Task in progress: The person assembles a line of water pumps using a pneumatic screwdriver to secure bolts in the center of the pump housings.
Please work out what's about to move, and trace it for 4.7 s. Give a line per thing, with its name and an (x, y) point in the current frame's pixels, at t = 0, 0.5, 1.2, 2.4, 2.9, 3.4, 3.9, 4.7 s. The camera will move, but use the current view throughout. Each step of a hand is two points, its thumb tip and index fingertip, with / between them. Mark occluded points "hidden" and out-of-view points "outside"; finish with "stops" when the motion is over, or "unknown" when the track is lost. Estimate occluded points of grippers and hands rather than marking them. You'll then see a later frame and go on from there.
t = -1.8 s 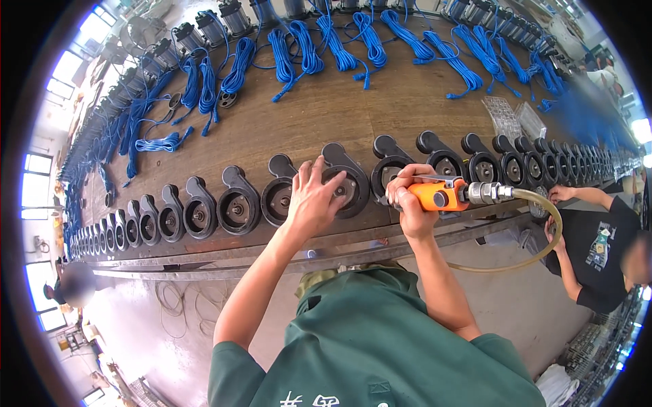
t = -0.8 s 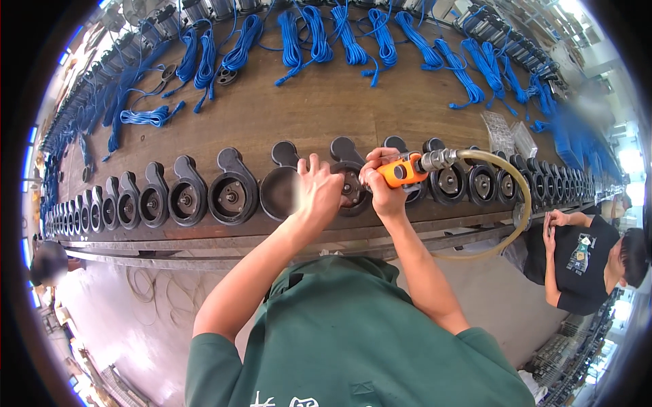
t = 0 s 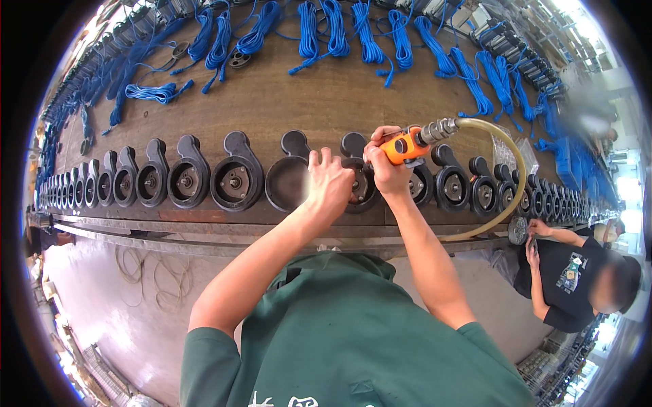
orange pneumatic screwdriver with air hose: (404, 147) (423, 170) (421, 182) (410, 190) (395, 161) (372, 159) (396, 163) (420, 153)
left hand: (351, 199)/(343, 182) (352, 195)/(343, 181) (352, 194)/(344, 179) (348, 210)/(339, 207) (349, 191)/(340, 198) stops
right hand: (369, 146)/(378, 137) (386, 164)/(387, 150) (386, 178)/(388, 166) (374, 184)/(376, 170) (360, 162)/(360, 148) (337, 167)/(340, 155) (358, 164)/(358, 145) (385, 150)/(387, 136)

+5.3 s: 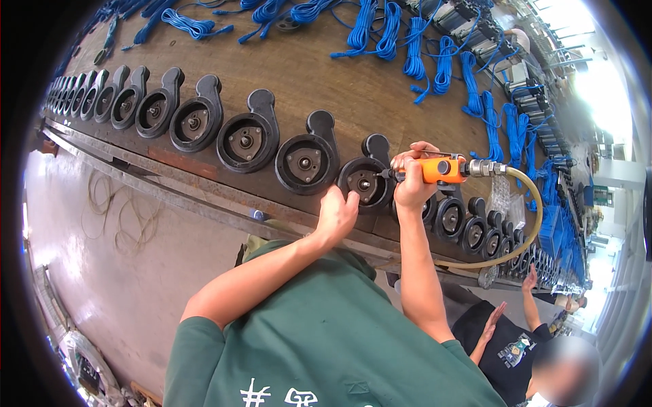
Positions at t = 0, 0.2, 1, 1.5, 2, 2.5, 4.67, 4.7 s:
orange pneumatic screwdriver with air hose: (441, 170) (440, 170) (429, 180) (397, 176) (430, 192) (428, 208) (481, 241) (481, 241)
left hand: (354, 193)/(341, 200) (355, 193)/(342, 200) (353, 191)/(341, 194) (355, 189)/(343, 193) (354, 191)/(343, 192) (352, 191)/(342, 193) (398, 211)/(398, 194) (399, 211)/(401, 192)
right hand: (410, 159)/(416, 146) (408, 157)/(416, 146) (391, 169)/(396, 151) (360, 169)/(365, 156) (389, 180)/(396, 161) (397, 194)/(404, 180) (467, 220)/(473, 213) (467, 220)/(472, 213)

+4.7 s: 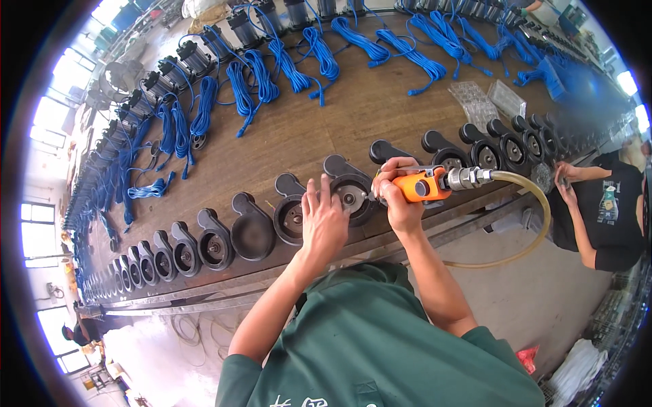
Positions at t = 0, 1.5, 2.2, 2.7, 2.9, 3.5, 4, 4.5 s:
orange pneumatic screwdriver with air hose: (421, 185) (390, 150) (368, 156) (399, 177) (399, 174) (388, 186) (391, 159) (381, 153)
left hand: (346, 213)/(337, 197) (352, 213)/(342, 199) (352, 211)/(341, 198) (351, 209)/(340, 198) (351, 209)/(341, 198) (348, 207)/(341, 199) (357, 229)/(354, 231) (357, 209)/(356, 219)
right hand: (383, 181)/(385, 169) (360, 156)/(359, 145) (340, 165)/(341, 153) (368, 183)/(366, 171) (368, 181)/(367, 169) (360, 194)/(359, 182) (362, 167)/(360, 153) (353, 161)/(350, 151)

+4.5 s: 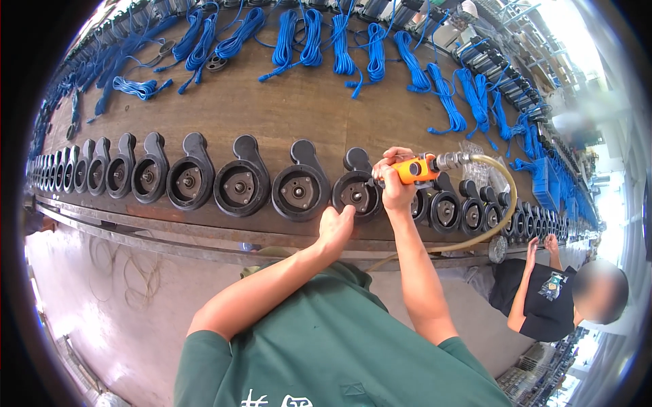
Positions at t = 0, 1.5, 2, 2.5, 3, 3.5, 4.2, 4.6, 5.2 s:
orange pneumatic screwdriver with air hose: (415, 170) (378, 175) (415, 192) (415, 202) (427, 210) (497, 239) (478, 209) (460, 192) (461, 180)
left hand: (352, 207)/(343, 215) (354, 203)/(343, 213) (353, 204)/(346, 213) (350, 205)/(345, 216) (371, 225)/(365, 237) (404, 208)/(402, 190) (399, 211)/(404, 188) (402, 212)/(397, 190) (398, 211)/(390, 197)
right hand: (385, 163)/(387, 154) (345, 178)/(352, 167) (382, 186)/(384, 171) (384, 196)/(389, 184) (397, 201)/(404, 186) (478, 225)/(483, 214) (455, 200)/(460, 190) (437, 187)/(441, 177) (438, 175)/(440, 165)

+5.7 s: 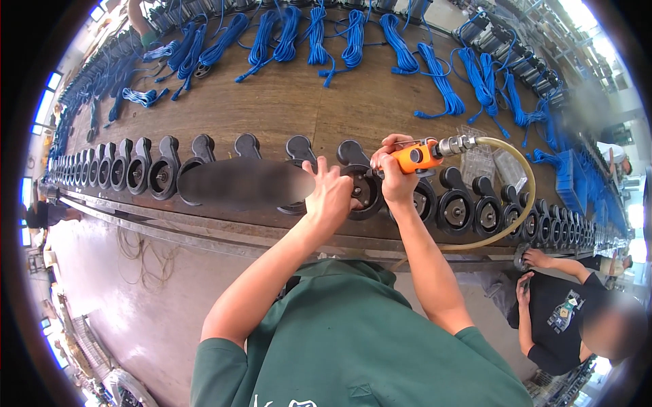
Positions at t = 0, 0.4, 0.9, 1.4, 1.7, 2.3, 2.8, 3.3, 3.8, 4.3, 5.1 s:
orange pneumatic screwdriver with air hose: (417, 157) (418, 155) (417, 164) (419, 161) (419, 159) (400, 151) (424, 184) (413, 189) (403, 178) (391, 169) (379, 171)
left hand: (357, 203)/(346, 189) (358, 203)/(347, 188) (356, 202)/(347, 187) (356, 202)/(346, 186) (356, 203)/(346, 186) (356, 202)/(345, 187) (355, 203)/(346, 188) (355, 201)/(346, 186) (355, 226)/(348, 221) (351, 200)/(338, 194) (354, 197)/(344, 195)
right hand: (385, 153)/(388, 142) (386, 152)/(389, 141) (383, 157)/(387, 147) (386, 155)/(390, 144) (386, 155)/(389, 143) (369, 153)/(373, 140) (390, 182)/(392, 169) (381, 188)/(383, 175) (366, 177)/(368, 161) (356, 172)/(357, 159) (344, 176)/(348, 165)

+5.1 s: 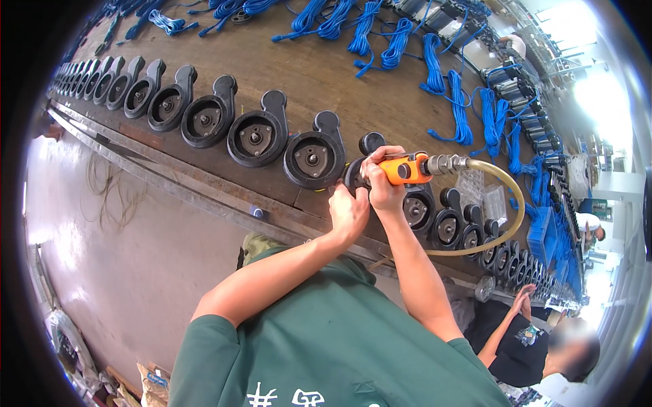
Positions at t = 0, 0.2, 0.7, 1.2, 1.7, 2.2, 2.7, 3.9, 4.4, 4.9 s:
orange pneumatic screwdriver with air hose: (404, 170) (409, 170) (402, 172) (440, 200) (430, 202) (425, 198) (437, 167) (487, 252) (481, 257) (462, 226)
left hand: (361, 188)/(348, 184) (360, 188)/(348, 185) (363, 184)/(345, 188) (358, 189)/(348, 188) (357, 190)/(347, 187) (358, 190)/(348, 188) (369, 195)/(355, 199) (400, 232)/(398, 221) (400, 219)/(416, 195) (400, 221)/(400, 200)
right hand: (370, 164)/(377, 155) (376, 164)/(382, 150) (367, 164)/(375, 155) (410, 187)/(417, 173) (398, 190)/(405, 180) (397, 189)/(402, 177) (410, 155)/(415, 142) (471, 227)/(478, 220) (468, 235)/(473, 230) (442, 210)/(451, 203)

